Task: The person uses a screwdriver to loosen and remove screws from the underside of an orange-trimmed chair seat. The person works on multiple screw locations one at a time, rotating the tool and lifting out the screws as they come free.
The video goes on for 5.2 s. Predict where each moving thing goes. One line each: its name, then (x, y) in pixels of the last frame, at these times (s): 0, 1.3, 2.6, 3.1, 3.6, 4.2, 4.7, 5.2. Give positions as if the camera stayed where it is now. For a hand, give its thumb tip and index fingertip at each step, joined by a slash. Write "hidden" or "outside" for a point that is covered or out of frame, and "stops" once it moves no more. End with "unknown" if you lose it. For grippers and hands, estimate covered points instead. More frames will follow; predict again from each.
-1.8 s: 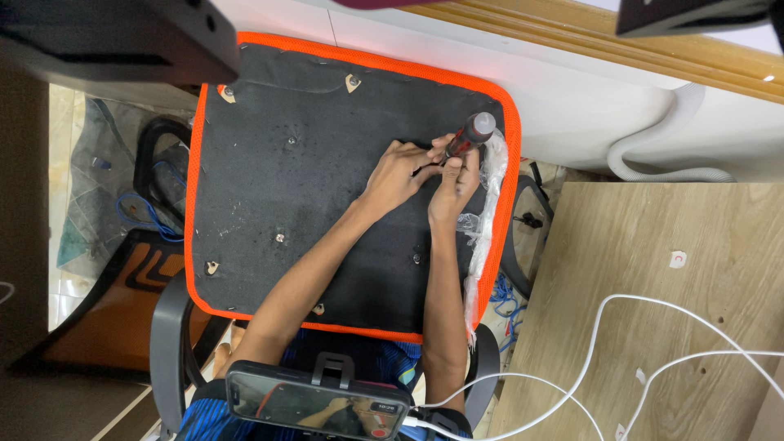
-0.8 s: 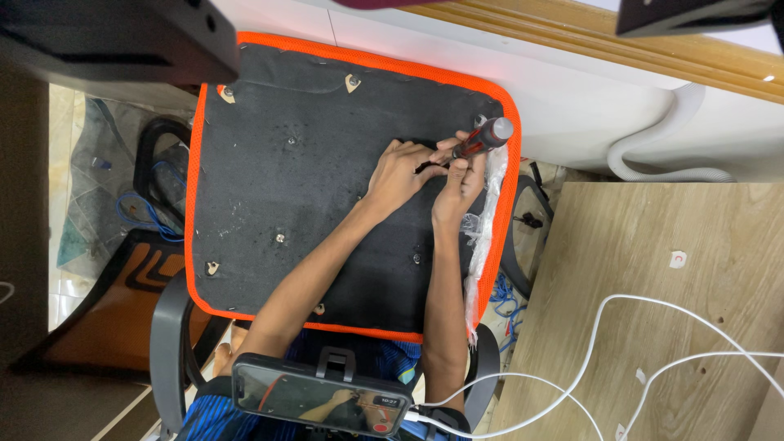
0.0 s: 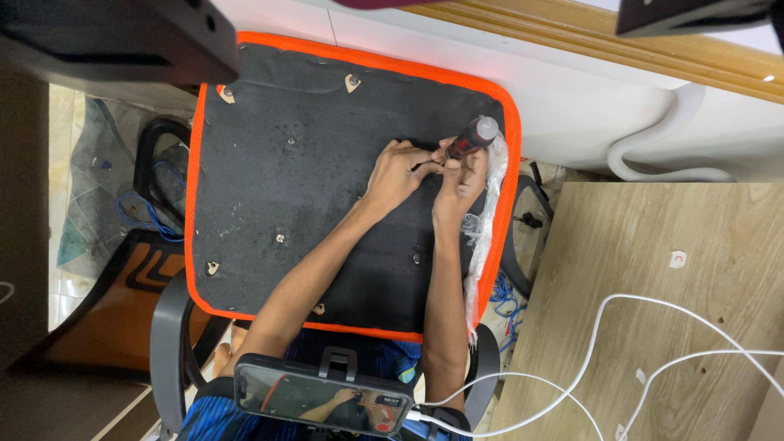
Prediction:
red and black screwdriver: (469, 141) (472, 153) (453, 139) stops
left hand: (435, 167)/(438, 160) (427, 168)/(435, 147) (411, 154)/(412, 154) stops
right hand: (451, 160)/(454, 144) (451, 167)/(441, 147) (424, 173)/(444, 155) (427, 166)/(438, 161) (432, 169)/(433, 157) stops

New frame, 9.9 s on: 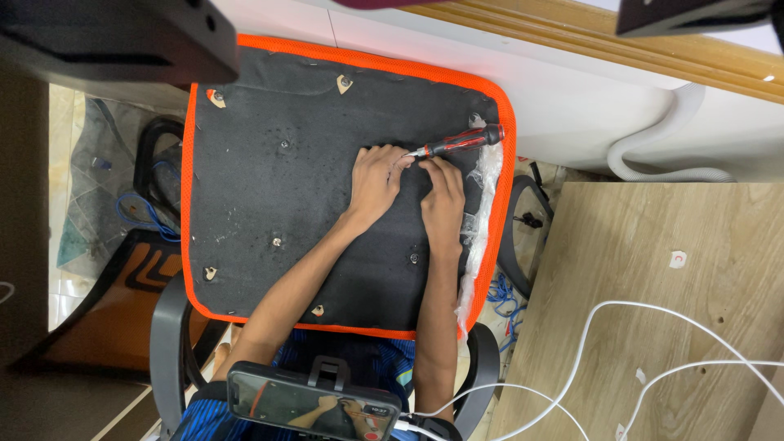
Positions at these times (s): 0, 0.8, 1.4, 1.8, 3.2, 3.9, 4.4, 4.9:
red and black screwdriver: (451, 143) (410, 160) (353, 211) (366, 222) (347, 243) (337, 266) (325, 270) (326, 266)
small dark screw: (318, 309) (318, 309) (318, 309) (318, 309) hidden hidden (312, 292) hidden
left hand: (410, 157)/(411, 159) (375, 180)/(378, 186) (325, 224)/(331, 226) (336, 230)/(339, 231) (318, 249)/(321, 252) (306, 269)/(306, 268) stops
right hand: (437, 182)/(426, 162) (412, 204)/(404, 202) (364, 281)/(354, 267) (350, 286)/(347, 277) (313, 285)/(313, 271) (319, 314)/(310, 297) (319, 304)/(323, 300) (307, 305)/(307, 297)

